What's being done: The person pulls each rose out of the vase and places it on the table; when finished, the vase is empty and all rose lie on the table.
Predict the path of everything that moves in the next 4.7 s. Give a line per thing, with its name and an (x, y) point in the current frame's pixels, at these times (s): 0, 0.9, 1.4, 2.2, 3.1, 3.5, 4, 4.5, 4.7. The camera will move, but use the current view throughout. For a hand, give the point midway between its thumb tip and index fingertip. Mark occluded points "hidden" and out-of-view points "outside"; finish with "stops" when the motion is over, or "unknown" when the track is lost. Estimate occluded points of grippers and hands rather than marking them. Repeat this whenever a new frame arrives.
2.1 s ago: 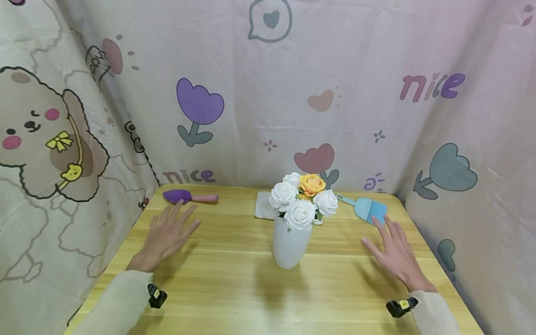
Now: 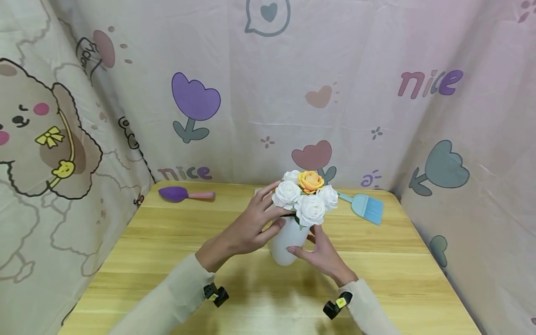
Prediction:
white rose: (286, 194) (264, 145) (246, 119) (246, 112) (134, 38) (135, 119) (141, 187) (147, 206) (154, 211)
left hand: (281, 219) (273, 168) (260, 147) (266, 155) (171, 102) (146, 158) (133, 217) (135, 235) (136, 238)

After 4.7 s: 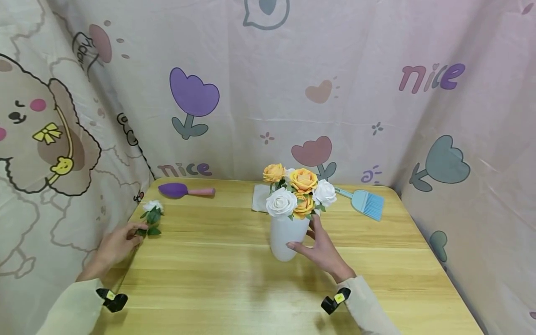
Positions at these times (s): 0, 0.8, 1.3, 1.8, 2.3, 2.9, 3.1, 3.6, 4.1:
white rose: (281, 203) (281, 203) (281, 203) (281, 203) (285, 202) (281, 191) (272, 174) (252, 143) (238, 134)
left hand: (136, 234) (133, 231) (169, 213) (225, 214) (270, 225) (277, 216) (272, 199) (266, 171) (260, 163)

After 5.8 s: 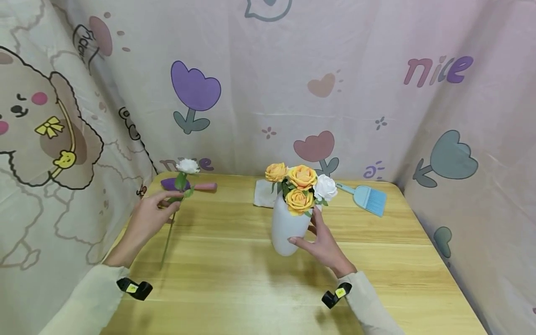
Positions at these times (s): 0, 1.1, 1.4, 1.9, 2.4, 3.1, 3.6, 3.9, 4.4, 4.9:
white rose: (188, 167) (180, 200) stops
yellow rose: (276, 172) (276, 172) (276, 172) (276, 172) (276, 172) (275, 171) (260, 138) (248, 125) (255, 125) (255, 117)
left hand: (174, 199) (165, 228) (164, 226) (193, 210) (248, 205) (277, 198) (267, 168) (263, 155) (264, 155) (256, 154)

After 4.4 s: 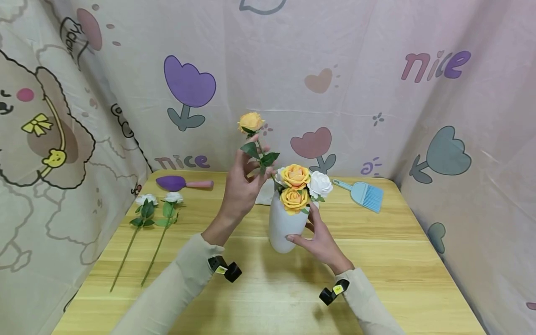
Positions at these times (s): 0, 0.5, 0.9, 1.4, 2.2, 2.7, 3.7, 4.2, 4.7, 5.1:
yellow rose: (250, 123) (250, 115) (218, 96) (160, 73) (203, 185) (200, 200) stops
white rose: (279, 175) (279, 175) (279, 175) (279, 175) (279, 175) (279, 175) (279, 175) (279, 175) (281, 172) (280, 163)
left hand: (260, 153) (252, 152) (241, 145) (191, 120) (194, 212) (194, 226) (223, 198) (270, 197) (281, 195) (277, 187)

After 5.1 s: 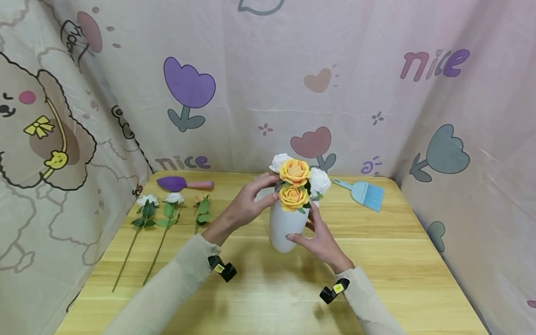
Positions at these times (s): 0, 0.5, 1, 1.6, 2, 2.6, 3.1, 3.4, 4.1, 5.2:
white rose: (280, 163) (267, 137) (263, 134) (245, 117) (190, 84) (218, 141) (232, 192) (233, 201) (228, 204) (228, 204)
left hand: (277, 186) (271, 163) (270, 160) (256, 147) (219, 122) (218, 173) (226, 217) (227, 225) (220, 218) (272, 209)

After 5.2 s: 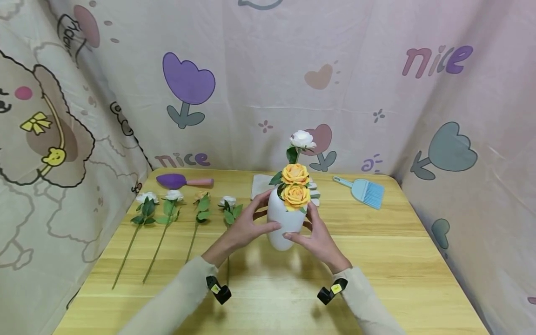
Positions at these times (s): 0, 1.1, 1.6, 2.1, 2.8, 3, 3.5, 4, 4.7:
white rose: (302, 140) (302, 140) (278, 148) (320, 102) (375, 118) (357, 148) (320, 200) (306, 214) (303, 213)
white vase: (285, 221) hidden (269, 230) stops
right hand: (287, 215) (295, 179) (278, 163) (307, 125) (359, 139) (345, 167) (313, 218) (298, 232) (300, 210)

